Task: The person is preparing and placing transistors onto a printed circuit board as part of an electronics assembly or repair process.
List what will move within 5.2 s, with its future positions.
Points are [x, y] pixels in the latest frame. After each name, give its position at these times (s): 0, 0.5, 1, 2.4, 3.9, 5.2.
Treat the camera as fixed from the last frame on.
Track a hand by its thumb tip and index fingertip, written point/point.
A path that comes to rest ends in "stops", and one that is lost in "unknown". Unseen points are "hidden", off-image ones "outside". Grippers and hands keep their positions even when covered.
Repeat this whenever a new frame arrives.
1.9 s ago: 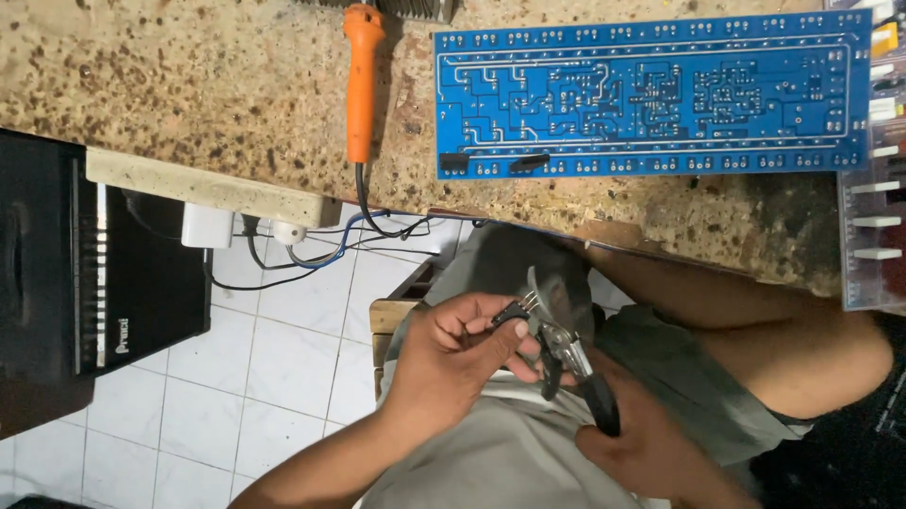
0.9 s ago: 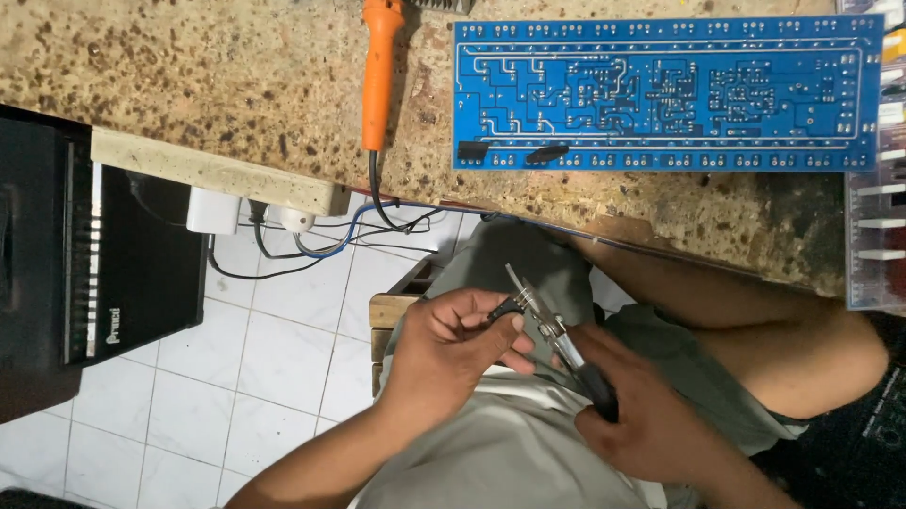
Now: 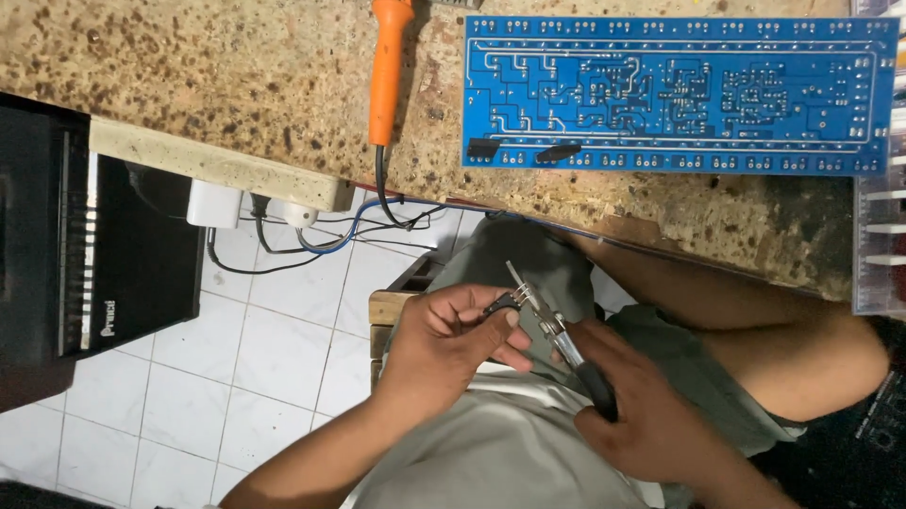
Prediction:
black power transistor: [503, 304] [497, 302] [497, 303] [498, 313] hidden [548, 151]
left hand: [516, 316]/[525, 309] [512, 315]/[516, 310] [513, 315]/[516, 312] [509, 325]/[509, 315] [608, 311]/[603, 299] [531, 163]/[549, 181]
right hand: [588, 408]/[557, 330] [583, 399]/[547, 331] [585, 399]/[554, 325] [568, 400]/[545, 351] [882, 365]/[883, 301] [572, 145]/[559, 138]

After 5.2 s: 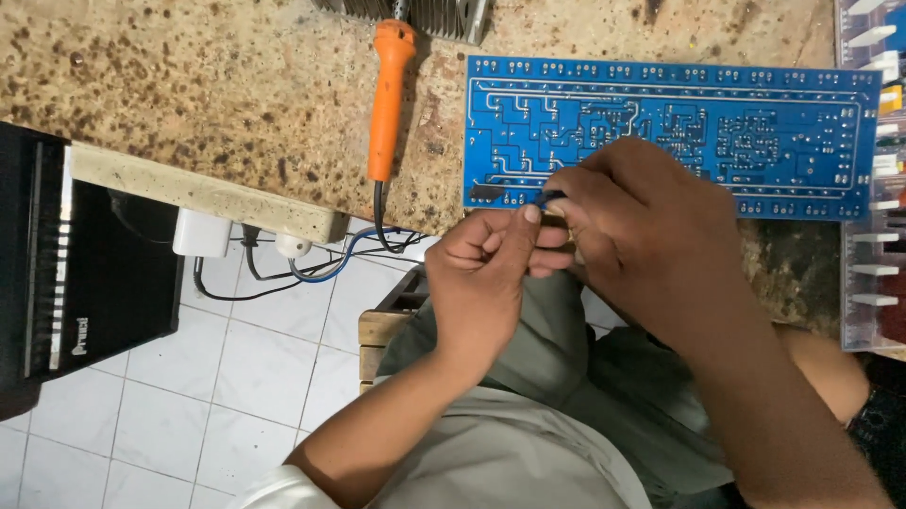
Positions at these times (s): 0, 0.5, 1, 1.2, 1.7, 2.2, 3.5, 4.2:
black power transistor: [549, 198] [552, 198] [638, 193] [673, 191] [647, 194] hidden [638, 192] [643, 270]
left hand: [531, 208]/[548, 224] [529, 207]/[549, 225] [530, 211]/[546, 223] [541, 224]/[555, 230] [606, 225]/[624, 233] [606, 218]/[623, 231] [606, 220]/[618, 240] [624, 296]/[630, 295]
right hand: [573, 194]/[559, 185] [575, 207]/[561, 186] [613, 210]/[598, 154] [668, 193]/[671, 169] [655, 195]/[648, 181] [603, 253]/[636, 199] [656, 189]/[650, 177] [658, 276]/[652, 247]

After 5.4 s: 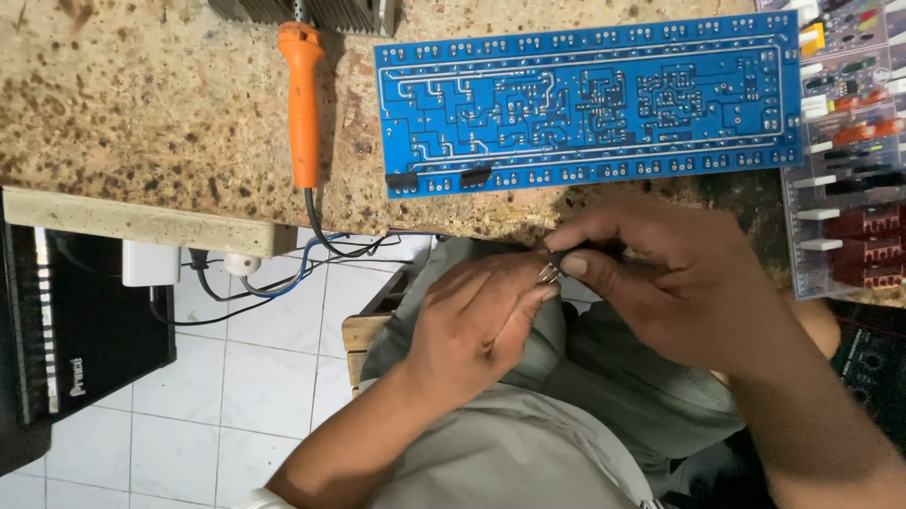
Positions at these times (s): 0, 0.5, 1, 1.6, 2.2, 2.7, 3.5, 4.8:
black power transistor: [558, 260] [561, 255] [595, 178] [561, 160] [547, 168] [546, 169] hidden hidden
left hand: [544, 292]/[546, 271] [546, 283]/[543, 278] [536, 227]/[541, 198] [527, 196]/[546, 204] stops
right hand: [571, 259]/[557, 236] [575, 266]/[560, 225] [581, 196]/[600, 160] [567, 165]/[552, 145] [533, 198]/[539, 161] [563, 160]/[539, 160] [564, 158]/[538, 166] [530, 205]/[526, 179]

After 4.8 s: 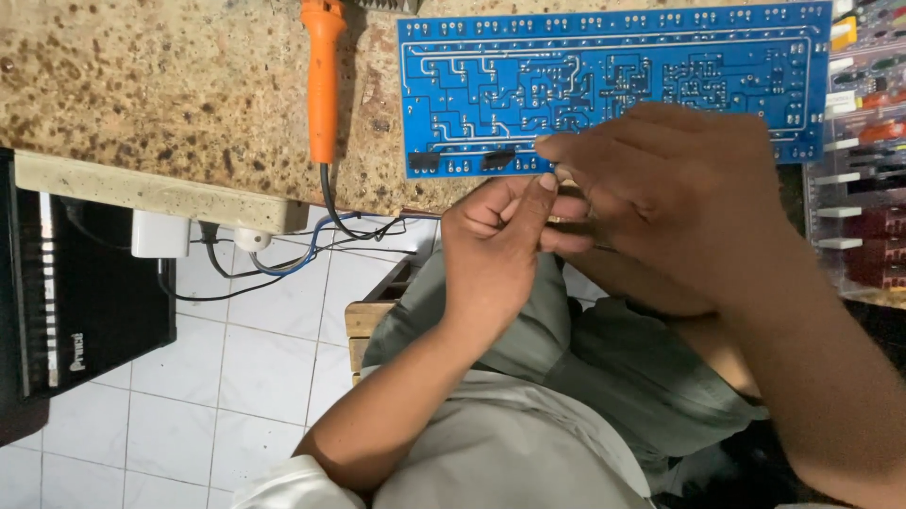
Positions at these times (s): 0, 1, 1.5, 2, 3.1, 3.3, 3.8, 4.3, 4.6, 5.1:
right hand: [552, 190]/[551, 163] [601, 158]/[562, 142] [596, 154]/[557, 142] [591, 151]/[568, 143] [583, 147]/[574, 138] [584, 151]/[572, 146] [531, 221]/[568, 149] [552, 220]/[567, 166] [543, 209]/[564, 168] [543, 224]/[562, 161]

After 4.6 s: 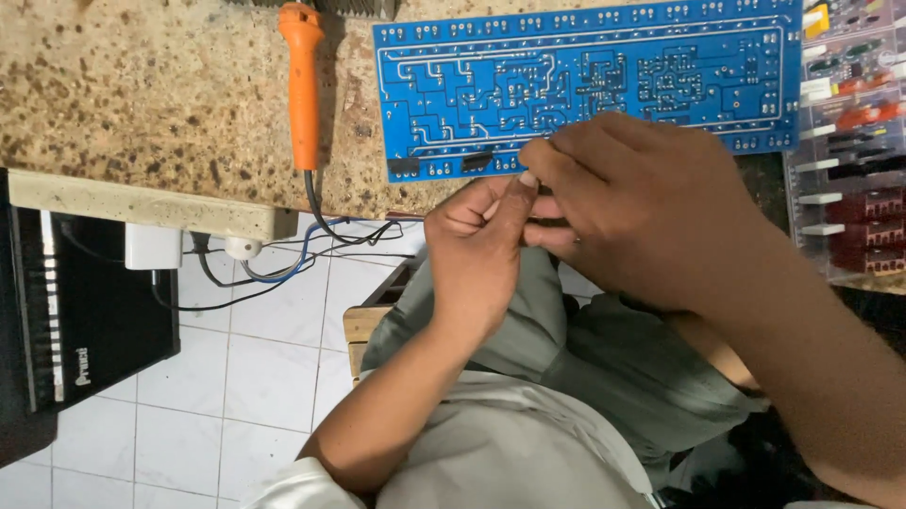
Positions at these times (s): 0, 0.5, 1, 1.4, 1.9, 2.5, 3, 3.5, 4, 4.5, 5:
black power transistor with metal back: hidden hidden outside outside outside outside outside [835, 212] [670, 296] [589, 291] [584, 309]
left hand: [530, 175]/[554, 195] [533, 175]/[554, 191] [539, 186]/[554, 183] [573, 271]/[576, 270] [567, 244]/[537, 249] [546, 253]/[516, 263] [565, 286]/[557, 243] [557, 305]/[560, 262] [647, 333]/[643, 299] [563, 295]/[564, 284] [568, 304]/[599, 284]
right hand: [525, 206]/[541, 165] [525, 221]/[539, 158] [689, 402]/[647, 343] outside outside outside outside outside [696, 295]/[665, 281] [623, 295]/[607, 311] [616, 291]/[599, 310]

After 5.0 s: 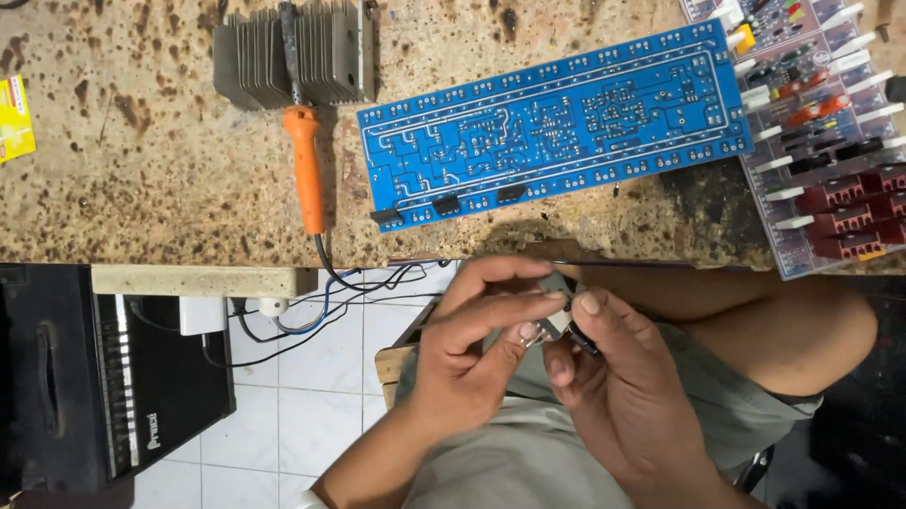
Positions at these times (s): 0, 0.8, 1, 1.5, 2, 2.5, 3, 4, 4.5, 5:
black power transistor with metal back: [556, 321] [537, 307] [537, 311] [539, 317] [535, 321] [534, 328] [525, 323] [807, 90] outside outside
left hand: [529, 318]/[552, 297] [519, 322]/[521, 305] [520, 328]/[522, 312] [521, 335]/[522, 317] [517, 342]/[519, 320] [511, 333]/[503, 316] [489, 326]/[494, 325] [554, 342]/[578, 349] [572, 328]/[579, 326] [577, 306]/[582, 298]
right hand: [588, 301]/[578, 321] [560, 314]/[552, 357] [561, 317]/[549, 356] [563, 320]/[542, 337] [559, 322]/[548, 360] [540, 346]/[543, 323] [523, 328]/[519, 323] [813, 284]/[878, 238] outside outside

